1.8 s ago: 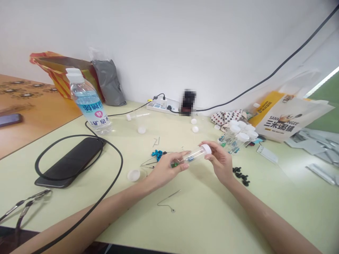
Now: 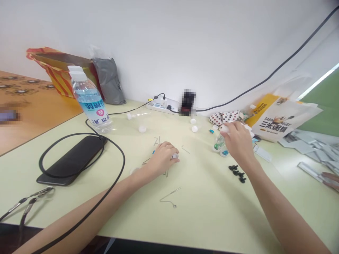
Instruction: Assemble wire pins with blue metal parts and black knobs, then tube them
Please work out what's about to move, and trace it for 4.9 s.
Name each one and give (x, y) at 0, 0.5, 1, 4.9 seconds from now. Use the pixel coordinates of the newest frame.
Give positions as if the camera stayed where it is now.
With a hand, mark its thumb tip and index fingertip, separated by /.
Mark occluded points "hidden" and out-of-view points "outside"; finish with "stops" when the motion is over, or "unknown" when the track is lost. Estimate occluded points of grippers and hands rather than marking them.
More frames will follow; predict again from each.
right hand: (224, 131)/(225, 124) (207, 126)/(206, 126) (201, 132)/(204, 129) (186, 188)/(176, 192)

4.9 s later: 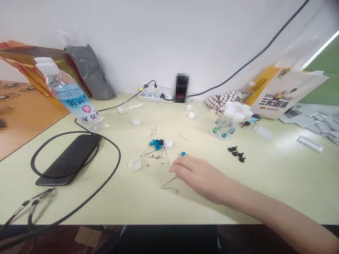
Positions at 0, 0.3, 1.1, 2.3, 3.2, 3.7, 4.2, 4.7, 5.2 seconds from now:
bent wire pin: (169, 183) (175, 169) (184, 146) (183, 151) stops
empty clear tube with white end: (193, 108) (193, 108) (193, 108) (192, 109) (190, 119) stops
small silver hex key: (183, 137) (183, 137) (183, 137) (183, 137) (183, 137) (183, 137) (182, 139) (186, 150) (190, 165)
white cap holding tiny screws: (168, 143) (168, 143) (168, 143) (168, 143) (168, 143) (168, 143) (168, 143) (167, 144) (168, 163)
right hand: (181, 174)/(172, 179) (174, 183)/(174, 185) (188, 147)/(188, 148) (193, 108)/(194, 107) (189, 126)/(190, 121) (191, 139)/(189, 136) (188, 143)/(185, 144) (191, 142)/(188, 142) (194, 146)/(196, 148)

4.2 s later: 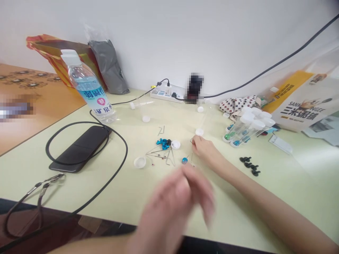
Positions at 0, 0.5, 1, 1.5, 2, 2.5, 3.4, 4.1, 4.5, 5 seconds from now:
small silver hex key: (192, 141) (194, 154) (198, 171) (204, 198) (191, 184) (191, 186) (189, 193) stops
white cap holding tiny screws: (176, 145) (175, 145) (175, 166) (188, 196) stops
left hand: (179, 157)/(190, 174) (175, 148)/(177, 143) (176, 171)/(177, 165) (184, 206)/(193, 194) (185, 206)/(189, 192) (188, 204)/(190, 193) (187, 207)/(191, 194) stops
right hand: (197, 146)/(194, 147) (201, 145)/(197, 146) (203, 150)/(205, 153) (210, 192)/(210, 206) (199, 184)/(194, 184) (201, 187)/(197, 190) (199, 199)/(196, 198) (202, 199)/(208, 209) (201, 200)/(206, 208) (200, 197)/(201, 200)

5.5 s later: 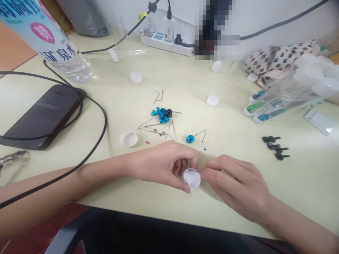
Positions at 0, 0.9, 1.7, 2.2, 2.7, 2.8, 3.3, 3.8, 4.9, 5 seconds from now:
round blue metal part: (190, 139) (190, 139) (190, 135) (193, 145) (195, 149) (195, 149) (194, 150) (194, 153) (193, 155) (193, 155)
bent wire pin: (205, 131) (205, 131) (197, 144) (193, 116) (198, 120) (198, 121) (202, 122) (203, 125) (205, 140) (205, 142)
small silver hex key: (197, 171) (206, 164) (227, 140) (211, 147) (209, 152) (208, 152) (207, 153) (206, 155) (204, 159) (204, 159)
white cap holding tiny screws: (192, 178) (188, 166) stops
left hand: (193, 196)/(195, 177) (188, 176)/(192, 169) (190, 139)/(195, 135) (200, 154)/(198, 149) (198, 158)/(201, 149) (199, 159)/(201, 149) (199, 161)/(202, 152) (198, 161)/(201, 152) (198, 165)/(203, 156) (198, 164)/(204, 158)
right hand: (211, 173)/(206, 179) (214, 161)/(212, 165) (231, 147)/(228, 146) (222, 156)/(220, 157) (222, 161)/(218, 162) (221, 160)/(216, 161) (223, 162)/(215, 161) (222, 162)/(215, 164) (217, 165)/(212, 170) (214, 166)/(213, 172)

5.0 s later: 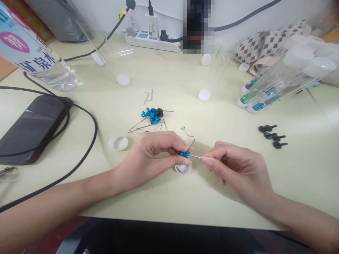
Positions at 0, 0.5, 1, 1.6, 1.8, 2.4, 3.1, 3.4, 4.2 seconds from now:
bent wire pin: (193, 140) (192, 146) (194, 125) (195, 143) (199, 144) (197, 151) (188, 121) (185, 125) (183, 123)
left hand: (190, 163)/(196, 156) (189, 162)/(194, 158) (193, 163)/(189, 157) (191, 163)/(192, 160) (189, 162)/(192, 161) (189, 161)/(193, 159) (190, 158)/(192, 151) (189, 159)/(191, 152) (192, 159)/(190, 157)
right hand: (207, 163)/(207, 170) (204, 160)/(210, 170) (205, 158)/(208, 163) (204, 163)/(209, 170) (203, 161)/(210, 170) (202, 163)/(197, 159) (209, 164)/(210, 166) (209, 161)/(210, 170) (216, 170)/(209, 172)

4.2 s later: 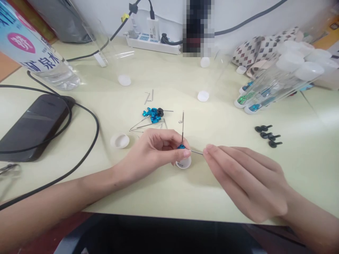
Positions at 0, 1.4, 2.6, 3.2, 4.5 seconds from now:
bent wire pin: (183, 121) (192, 131) (190, 129) (185, 125) (187, 129)
right hand: (214, 166)/(207, 168) (202, 166)/(197, 164) (211, 160)/(203, 159) (220, 168)/(210, 162) (216, 166)/(202, 161)

